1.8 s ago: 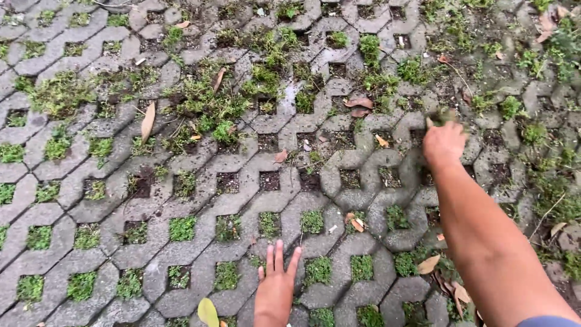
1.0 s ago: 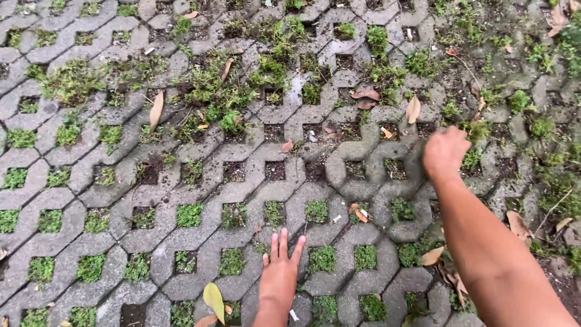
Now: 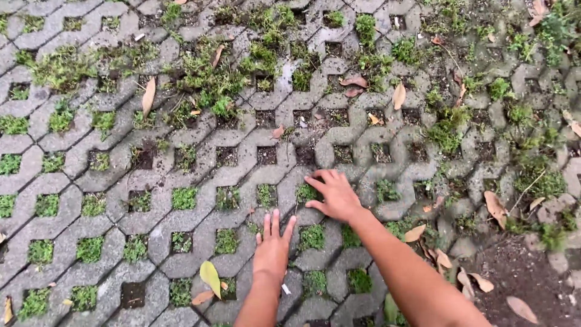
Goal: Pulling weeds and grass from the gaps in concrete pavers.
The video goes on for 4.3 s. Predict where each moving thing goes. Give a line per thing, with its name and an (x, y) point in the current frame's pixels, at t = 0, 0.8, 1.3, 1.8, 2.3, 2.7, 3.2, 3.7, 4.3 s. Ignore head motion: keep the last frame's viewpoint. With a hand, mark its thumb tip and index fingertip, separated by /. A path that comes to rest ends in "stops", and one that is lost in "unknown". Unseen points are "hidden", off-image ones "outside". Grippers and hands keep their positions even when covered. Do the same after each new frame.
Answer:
small green weed tuft: hidden (271, 238) (271, 238) (271, 238) (276, 242) (254, 220) (253, 212) stops
small green weed tuft: (311, 237) (311, 237) (311, 237) (311, 237) (311, 237) (311, 237) (311, 237) (311, 237) (318, 247)
left hand: (277, 246)/(292, 217) (268, 293)/(274, 254) (268, 284)/(266, 256) (276, 274)/(276, 248) (270, 247)/(273, 245) (260, 216)/(260, 207) (275, 264)/(276, 245) (282, 245)/(285, 236) (280, 250)/(284, 243)
right hand: (308, 207)/(306, 179) (324, 202)/(330, 186) (321, 177)/(323, 174) (345, 172)/(344, 172) (347, 292)/(345, 283) (366, 318)/(367, 307) outside (350, 293)/(352, 281) (326, 252)/(326, 248)

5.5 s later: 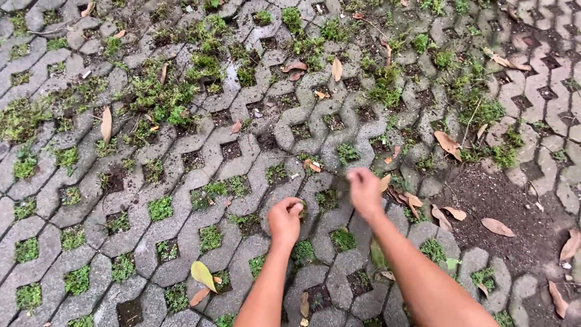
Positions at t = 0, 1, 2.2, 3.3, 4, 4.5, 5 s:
small green weed tuft: (341, 184) (364, 181) hidden hidden hidden hidden hidden
small green weed tuft: hidden hidden (358, 186) (389, 125) hidden hidden hidden
left hand: (303, 207)/(303, 203) (320, 197)/(318, 187) (312, 238)/(305, 202) (310, 241)/(305, 199) (311, 237)/(307, 198) stops
right hand: (347, 178)/(345, 177) (401, 159)/(398, 161) (358, 194)/(351, 179) (382, 132)/(381, 131) (348, 145)/(346, 145) (308, 169)/(305, 149) (307, 156)/(309, 153)

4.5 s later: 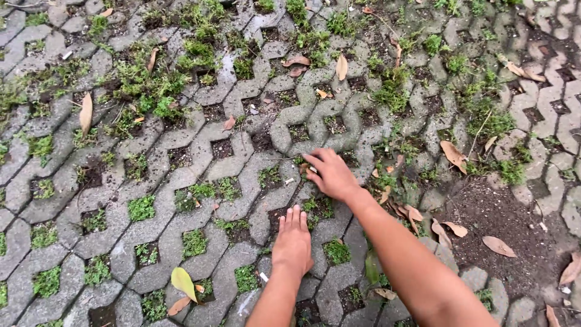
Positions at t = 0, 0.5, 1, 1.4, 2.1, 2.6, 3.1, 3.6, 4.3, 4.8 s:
small orange leaf scrap: (310, 170) (309, 168) (308, 167) (301, 198) (297, 192) stops
left hand: (303, 251)/(301, 210) (306, 253)/(301, 210) (306, 246)/(301, 207) (307, 249)/(302, 210) (307, 303)/(324, 280) (284, 279)/(293, 260) (285, 269)/(291, 260) (294, 266)/(293, 243) (280, 252)/(279, 238) (293, 265)/(292, 246)
right hand: (306, 177)/(304, 155) (305, 162)/(307, 159) (311, 174)/(314, 166) (316, 209)/(313, 197) (329, 197)/(331, 195) (331, 219)/(328, 212) (317, 224)/(318, 213) (337, 209)/(336, 203) (331, 213)/(329, 209) (331, 261)/(332, 246)

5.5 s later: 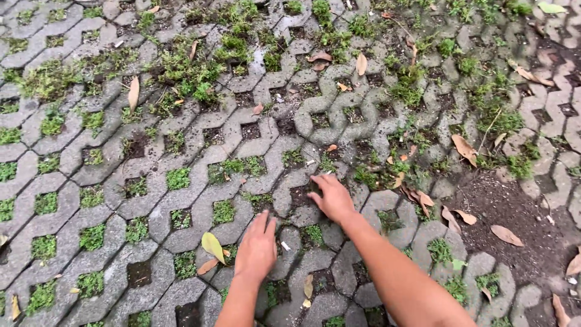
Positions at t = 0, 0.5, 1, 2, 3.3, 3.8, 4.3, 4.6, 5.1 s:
small green weed tuft: (292, 158) (292, 158) (280, 148) hidden hidden hidden hidden hidden hidden
small green weed tuft: (217, 173) (217, 173) (217, 173) (217, 173) (217, 173) (213, 164) (212, 166) (215, 162) (209, 162)
left hand: (271, 240)/(272, 219) (286, 237)/(284, 205) (281, 215)/(282, 192) (281, 213)/(281, 194) (285, 214)/(286, 194) (289, 213)/(289, 195) (246, 226)/(232, 192) (214, 243)/(206, 204) (205, 253)/(206, 206)
right hand: (310, 195)/(314, 177) (321, 156)/(324, 148) (286, 152)/(289, 149) (246, 165)/(243, 156) (246, 126)/(250, 107) (217, 165)/(218, 163) (228, 171)/(226, 155) (223, 166)/(223, 163) (213, 163)/(212, 138)

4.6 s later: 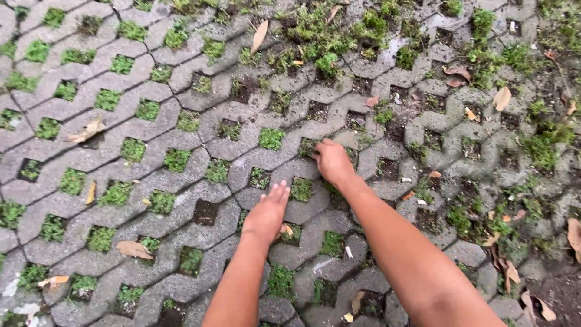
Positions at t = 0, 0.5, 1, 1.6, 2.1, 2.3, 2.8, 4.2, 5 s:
small green weed tuft: (310, 148) (309, 149) (350, 115) hidden hidden hidden hidden hidden hidden
small green weed tuft: (301, 189) (301, 189) (301, 189) (301, 189) (299, 189) (344, 157) hidden hidden hidden
left hand: (278, 226)/(285, 185) (269, 232)/(287, 188) (264, 219)/(279, 189) (266, 215)/(282, 187) (267, 220)/(281, 191) (268, 224)/(273, 198) (271, 236)/(259, 208) (325, 195)/(330, 184) (336, 196)/(337, 194)
right hand: (316, 155)/(316, 153) (313, 151)/(322, 126) (350, 112)/(358, 112) (339, 135)/(347, 126) (309, 184)/(310, 182) (341, 163)/(346, 156) (342, 159)/(341, 156) (355, 242)/(372, 205) (359, 244)/(374, 205)

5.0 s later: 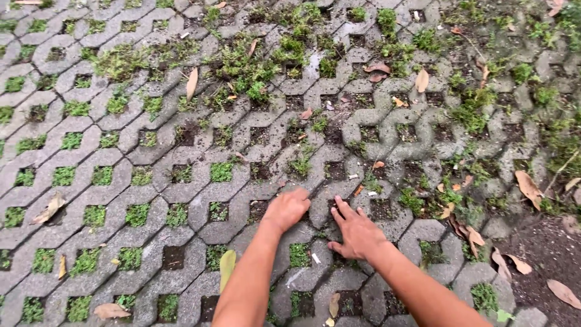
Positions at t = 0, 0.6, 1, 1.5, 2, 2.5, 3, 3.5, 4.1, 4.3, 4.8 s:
bright green weed clump: (221, 172) (220, 170) (222, 149) (226, 141) stops
left hand: (303, 206)/(304, 205) (232, 180)/(225, 163) (214, 142)/(214, 137) (236, 174)/(228, 166) (244, 158)/(235, 144) (235, 184)/(224, 173) (217, 197)/(209, 187) (219, 212)/(217, 209) (235, 225)/(229, 210) (232, 220)/(229, 210) (221, 206)/(217, 193)

